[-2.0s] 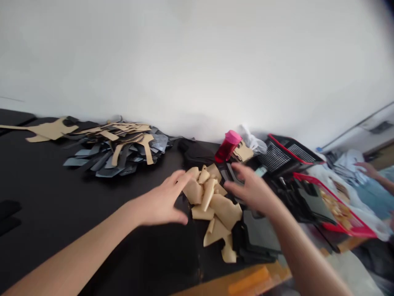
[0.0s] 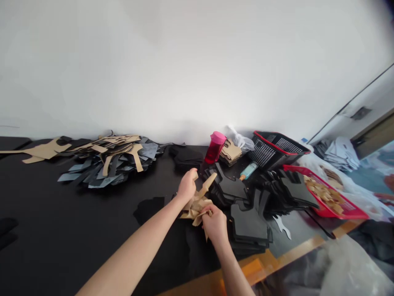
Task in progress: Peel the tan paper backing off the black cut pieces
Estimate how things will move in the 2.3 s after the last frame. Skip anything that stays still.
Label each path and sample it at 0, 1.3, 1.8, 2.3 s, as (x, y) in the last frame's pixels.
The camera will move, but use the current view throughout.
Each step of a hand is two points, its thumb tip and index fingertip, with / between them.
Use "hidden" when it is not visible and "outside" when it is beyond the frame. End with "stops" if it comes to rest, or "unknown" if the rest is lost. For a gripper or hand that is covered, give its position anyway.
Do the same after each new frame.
bunch of tan paper scraps: (198, 203) outside outside (275, 295)
right hand: (205, 214)/(201, 214) outside/(273, 290) unknown

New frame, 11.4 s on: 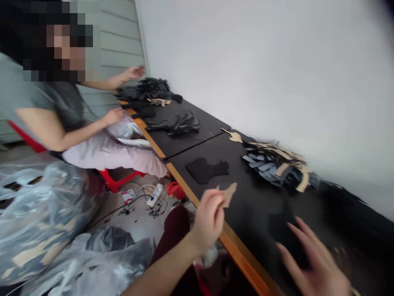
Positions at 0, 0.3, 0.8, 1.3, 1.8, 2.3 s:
black adhesive-backed cut piece: (228, 196) (216, 198) (246, 217) (250, 215) (246, 228) (243, 229)
tan paper backing: (228, 196) (216, 198) (246, 217) (250, 215) (246, 228) (243, 229)
black fabric cut piece: (284, 230) (253, 215) (247, 201) stops
left hand: (217, 206)/(227, 200) (209, 207)/(215, 201) (246, 227)/(257, 227) (237, 213)/(234, 210) (237, 202)/(238, 204) (234, 193)/(231, 192)
right hand: (276, 243)/(284, 224) (251, 231)/(253, 213) (269, 225)/(258, 212) (260, 219)/(257, 211) (256, 226)/(253, 220) (254, 230)/(249, 225)

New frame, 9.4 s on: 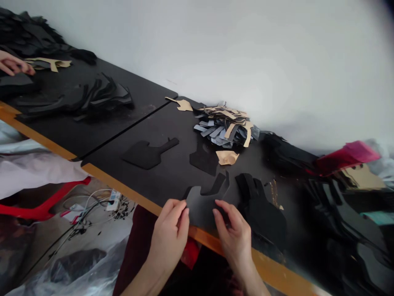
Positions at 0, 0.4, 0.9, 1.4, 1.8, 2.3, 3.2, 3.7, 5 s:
left hand: (187, 210)/(190, 206) (185, 208)/(192, 198) (186, 207)/(192, 198) (186, 208)/(191, 198) (187, 207)/(192, 199) (179, 199)/(185, 197) (195, 215)/(200, 217) (190, 223)/(209, 214) (189, 222)/(209, 215)
right hand: (219, 212)/(215, 204) (216, 207)/(211, 201) (215, 206)/(210, 200) (214, 205)/(211, 199) (214, 205)/(211, 199) (215, 205)/(211, 199) (217, 209)/(217, 196) (221, 177)/(221, 174) (221, 179)/(223, 175)

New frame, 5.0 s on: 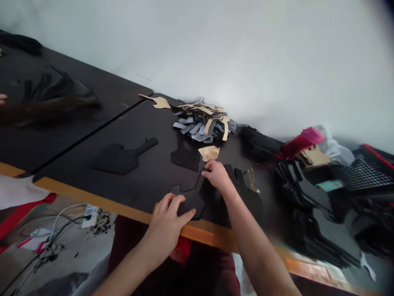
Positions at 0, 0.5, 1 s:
black adhesive-backed cut piece: (191, 200) (184, 194) (189, 196)
left hand: (174, 221)/(195, 211) (175, 195)/(168, 177) (171, 195)/(171, 183)
right hand: (204, 174)/(206, 170) (208, 164)/(209, 158) (202, 190)/(199, 189)

